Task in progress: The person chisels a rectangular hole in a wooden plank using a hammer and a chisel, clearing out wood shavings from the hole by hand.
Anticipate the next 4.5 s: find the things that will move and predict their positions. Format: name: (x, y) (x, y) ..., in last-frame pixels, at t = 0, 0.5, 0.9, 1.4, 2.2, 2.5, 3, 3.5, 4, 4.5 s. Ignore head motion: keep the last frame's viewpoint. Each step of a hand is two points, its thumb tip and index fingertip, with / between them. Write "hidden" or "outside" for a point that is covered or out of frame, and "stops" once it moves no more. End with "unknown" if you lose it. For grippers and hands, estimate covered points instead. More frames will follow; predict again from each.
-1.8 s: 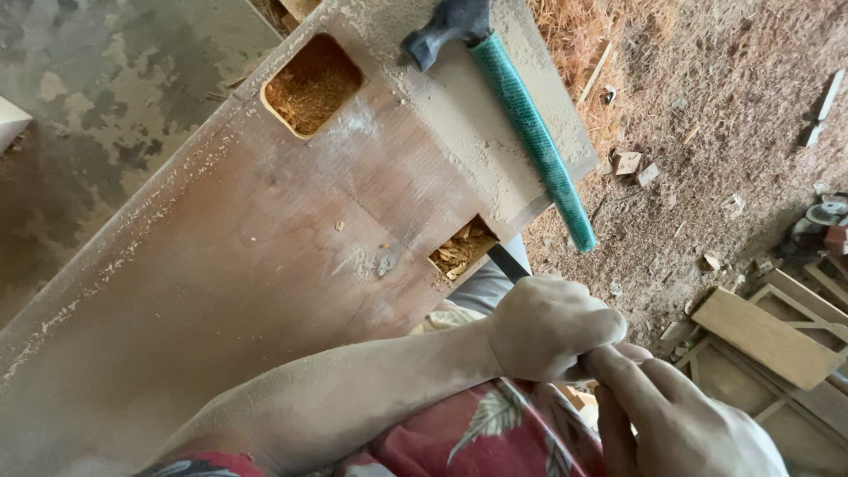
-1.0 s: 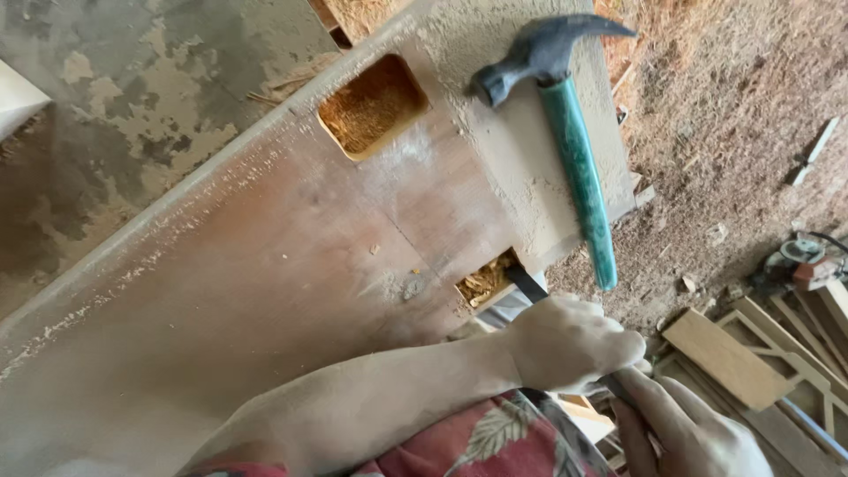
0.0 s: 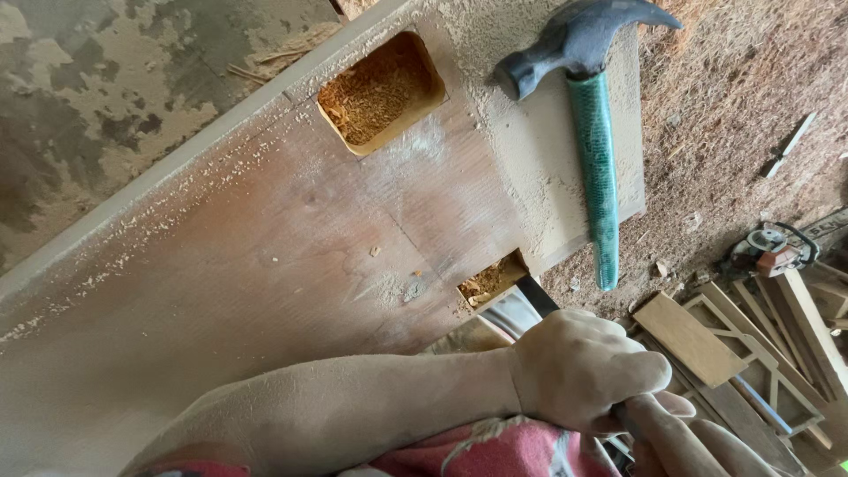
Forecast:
chisel with blue handle: (594, 374) (587, 369) (576, 359) (576, 372) (536, 413) (540, 404) (543, 379) (539, 399) (543, 390) (554, 378)
left hand: (668, 412)/(630, 386) (652, 396)/(618, 374) (643, 374)/(599, 359) (623, 367)/(605, 361) (586, 420)/(571, 411) (588, 417)/(582, 409) (592, 400)/(564, 377) (584, 414)/(560, 399) (598, 410)/(568, 387) (588, 399)/(569, 373)
right hand: (618, 398)/(617, 378) (627, 388)/(622, 371) (604, 386)/(597, 371) (592, 410)/(598, 384) (542, 459)/(555, 404) (546, 452)/(555, 400) (535, 421)/(549, 364) (531, 435)/(556, 379) (537, 441)/(557, 389) (553, 438)/(577, 382)

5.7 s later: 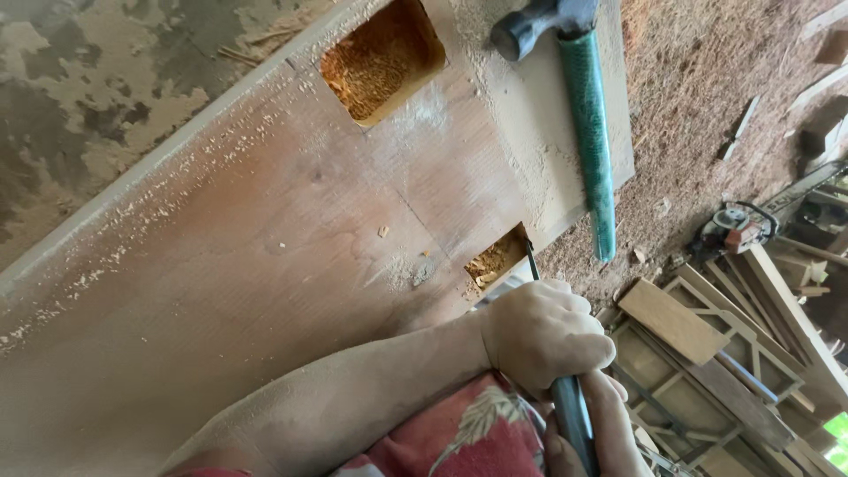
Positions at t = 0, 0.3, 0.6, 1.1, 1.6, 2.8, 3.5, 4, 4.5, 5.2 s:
chisel with blue handle: (560, 367) (559, 369) (564, 367) (569, 363) (584, 349) (649, 330) (599, 315) (580, 313) (533, 357) (562, 378)
left hand: (600, 380)/(586, 363) (597, 368)/(583, 361) (597, 366)/(584, 360) (594, 353)/(585, 350) (622, 337)/(606, 328) (430, 347)/(435, 330) (477, 334)/(509, 289) (439, 324)/(474, 287) (501, 376)/(524, 360) (594, 384)/(580, 372)
right hand: (558, 417)/(575, 365) (563, 412)/(579, 364) (558, 417)/(577, 362) (575, 425)/(588, 362) (599, 399)/(596, 329) (629, 451)/(651, 384) (606, 392)/(591, 363) (590, 390)/(597, 358) (566, 429)/(573, 385) (582, 425)/(579, 386)

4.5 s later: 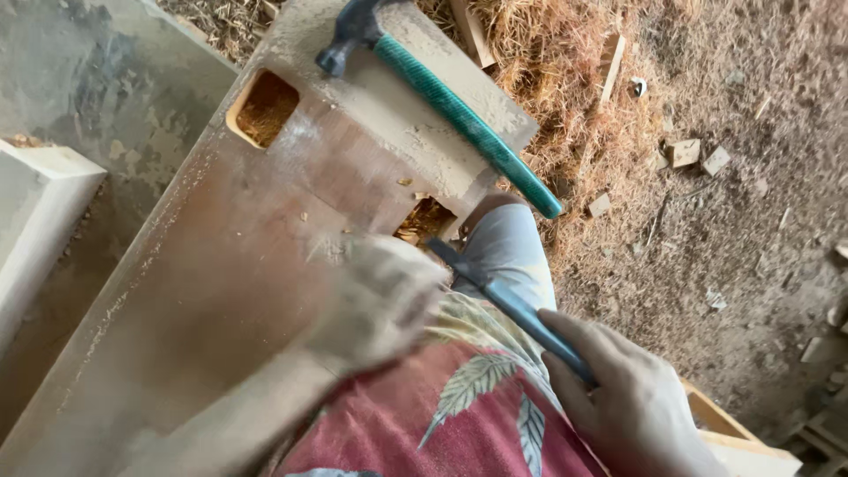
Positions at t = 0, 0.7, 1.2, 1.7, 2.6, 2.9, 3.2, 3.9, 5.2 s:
chisel with blue handle: (498, 293) (539, 311) (544, 307) (542, 301) (534, 294) (543, 297) (532, 289) (504, 307) (499, 308)
left hand: (439, 299)/(441, 276) (561, 305)/(544, 296) (564, 291)/(546, 289) (562, 285)/(541, 282) (557, 282)/(545, 276) (572, 275)/(550, 280) (565, 282)/(546, 261) (523, 297)/(504, 299) (511, 310)/(502, 307)
right hand: (549, 358)/(549, 315) (572, 355)/(565, 318) (588, 356)/(581, 314) (590, 358)/(589, 312) (579, 333)/(578, 299) (581, 336)/(584, 305) (570, 323)/(576, 297) (561, 372)/(549, 327) (534, 353)/(531, 328)

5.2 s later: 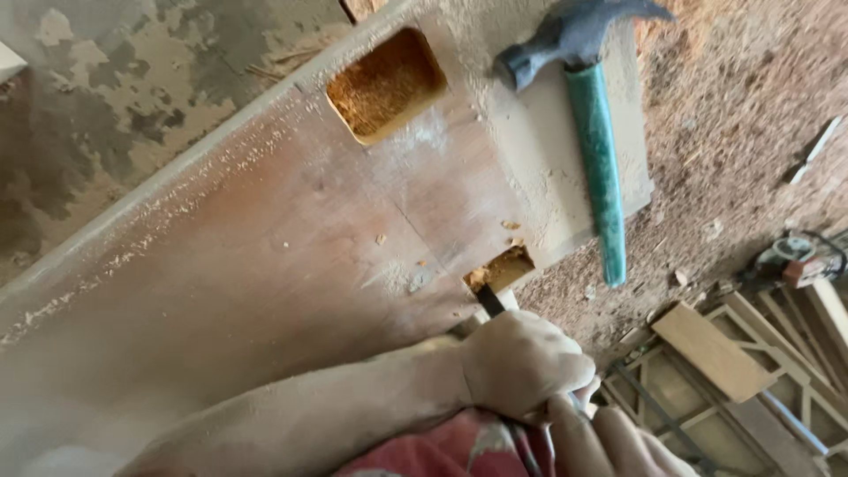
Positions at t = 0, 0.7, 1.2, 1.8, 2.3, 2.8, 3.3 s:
chisel with blue handle: (543, 374) (592, 380) (621, 380) (617, 377) (601, 377) stops
left hand: (584, 401)/(566, 389) (644, 400)/(625, 395) (653, 377)/(646, 378) (643, 361)/(634, 366) (651, 379)/(635, 371) (646, 376)/(650, 381) (641, 388)/(627, 375)
right hand: (560, 421)/(565, 398) (641, 425)/(637, 403) (654, 420)/(668, 396) (647, 417)/(659, 386) (633, 402)/(636, 385) (613, 399)/(618, 381) (638, 406)/(647, 382)

